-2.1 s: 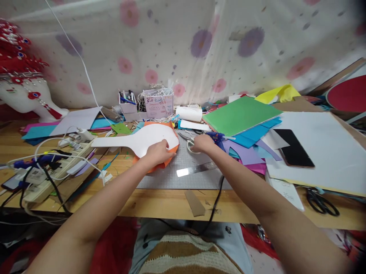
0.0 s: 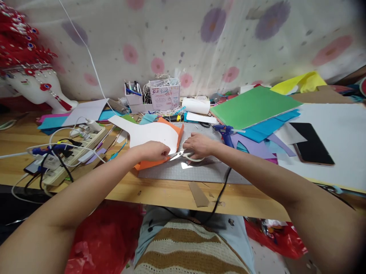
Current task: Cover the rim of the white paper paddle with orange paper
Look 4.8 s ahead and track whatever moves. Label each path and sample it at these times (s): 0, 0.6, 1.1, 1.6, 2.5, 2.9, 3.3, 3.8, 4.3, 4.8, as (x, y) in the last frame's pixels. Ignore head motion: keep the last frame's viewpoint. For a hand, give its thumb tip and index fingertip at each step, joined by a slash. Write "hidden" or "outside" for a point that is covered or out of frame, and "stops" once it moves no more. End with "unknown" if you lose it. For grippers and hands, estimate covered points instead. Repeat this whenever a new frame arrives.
white paper paddle with orange backing: (153, 136) (154, 136) (154, 135) (155, 136) (158, 133) (158, 132) (158, 131) (158, 131) (159, 132) (160, 134)
left hand: (165, 158)/(162, 159) (163, 158)/(160, 160) (161, 161)/(157, 157) (157, 153)/(156, 155) (174, 149)/(169, 149) (172, 146)/(166, 145) (172, 144)/(167, 144) (175, 145)/(169, 145) (173, 139)/(168, 140) (179, 137)/(173, 138)
right hand: (187, 160)/(187, 152) (185, 159)/(189, 154) (189, 162)/(190, 151) (182, 161)/(184, 152) (185, 161)/(188, 153) (186, 163)/(188, 153) (184, 162)/(188, 153) (183, 161)/(186, 154) (183, 166)/(187, 155) (181, 165)/(187, 155)

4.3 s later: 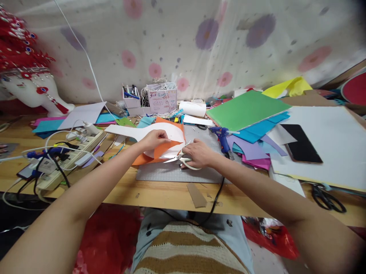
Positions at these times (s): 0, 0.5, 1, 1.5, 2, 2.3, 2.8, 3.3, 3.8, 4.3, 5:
white paper paddle with orange backing: (157, 134) (158, 136) (159, 137) (158, 136) (159, 137) (159, 138) (164, 142) (163, 140) (163, 140) (162, 142) (159, 139)
white-handled scissors: (181, 158) (178, 159) (180, 160) (178, 160) (179, 160) (180, 160) (183, 161) (206, 136) (202, 144) (207, 147) (207, 147)
pointed orange paper offcut: hidden hidden hidden hidden hidden hidden (170, 124) (190, 118) (193, 132) stops
left hand: (171, 141)/(165, 142) (177, 139)/(170, 140) (173, 133)/(167, 135) (176, 133)/(171, 135) (182, 133)/(177, 136) (181, 130)/(177, 133) (169, 114)/(167, 119) (186, 111)/(185, 110) (155, 123)/(153, 120) (143, 133)/(139, 130) (181, 168)/(178, 152)
right hand: (181, 168)/(185, 156) (179, 167)/(185, 156) (181, 168)/(188, 160) (177, 169)/(186, 160) (177, 169)/(186, 160) (179, 168)/(188, 161) (183, 168)/(192, 163) (198, 146)/(200, 146) (202, 149)/(207, 145) (187, 159)/(181, 155) (183, 152)/(185, 154)

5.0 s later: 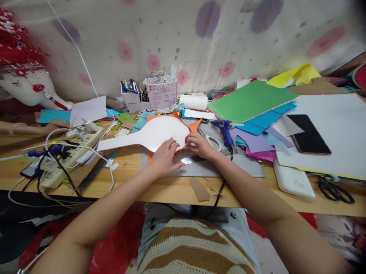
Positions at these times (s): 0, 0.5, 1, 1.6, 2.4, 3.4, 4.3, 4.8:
blue hot glue gun: (224, 129) (224, 129) (224, 129) (224, 129) (228, 121) (203, 146) (209, 140) (207, 138)
left hand: (183, 163)/(180, 147) (179, 151)/(181, 152) (178, 152)/(179, 152) (184, 149)/(181, 149) (177, 157)/(180, 148) (181, 155)/(177, 143) (176, 156)/(177, 144) (179, 157)/(177, 144)
right hand: (185, 147)/(187, 148) (193, 145)/(191, 143) (188, 145)/(189, 146) (191, 145)/(191, 142) (220, 126)/(224, 128) (198, 154)/(200, 153) (204, 148)/(206, 148) (201, 147)/(206, 145)

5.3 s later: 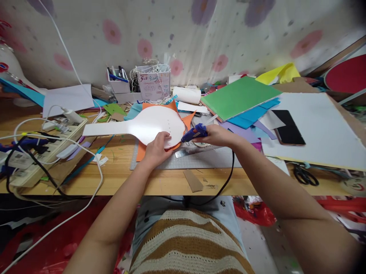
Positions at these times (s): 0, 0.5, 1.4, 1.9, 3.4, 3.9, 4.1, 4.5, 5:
blue hot glue gun: (197, 132) (194, 135) (196, 134) (219, 121) (216, 123) stops
left hand: (173, 149)/(170, 137) (176, 148)/(170, 137) (173, 148)/(169, 137) (170, 149)/(169, 137) (176, 146)/(173, 133) stops
right hand: (193, 141)/(194, 139) (190, 144)/(190, 143) (192, 143)/(192, 143) (211, 125)/(211, 131) (180, 142)/(180, 130) (179, 142)/(180, 132) (180, 142)/(180, 132) (180, 142)/(180, 132) (181, 139)/(180, 131)

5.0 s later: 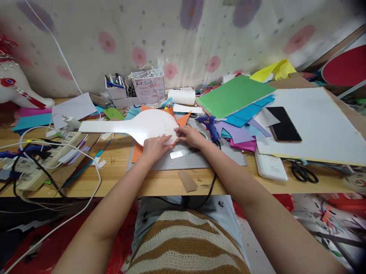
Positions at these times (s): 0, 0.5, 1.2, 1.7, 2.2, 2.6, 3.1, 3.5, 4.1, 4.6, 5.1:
left hand: (172, 146)/(170, 136) (171, 146)/(169, 136) (157, 152)/(171, 140) (160, 148)/(166, 143) (164, 148)/(165, 146) (167, 149)/(164, 147) (165, 147)/(166, 137) (169, 149)/(168, 134) (166, 140)/(168, 135) (172, 146)/(169, 135) (170, 146)/(169, 137)
right hand: (175, 141)/(174, 132) (172, 147)/(174, 134) (173, 145)/(175, 134) (174, 144)/(175, 134) (173, 144)/(176, 134) (173, 144)/(176, 134) (173, 143)/(176, 134) (173, 143)/(175, 133) (173, 144)/(176, 135) (168, 145)/(175, 135) (172, 146)/(176, 134)

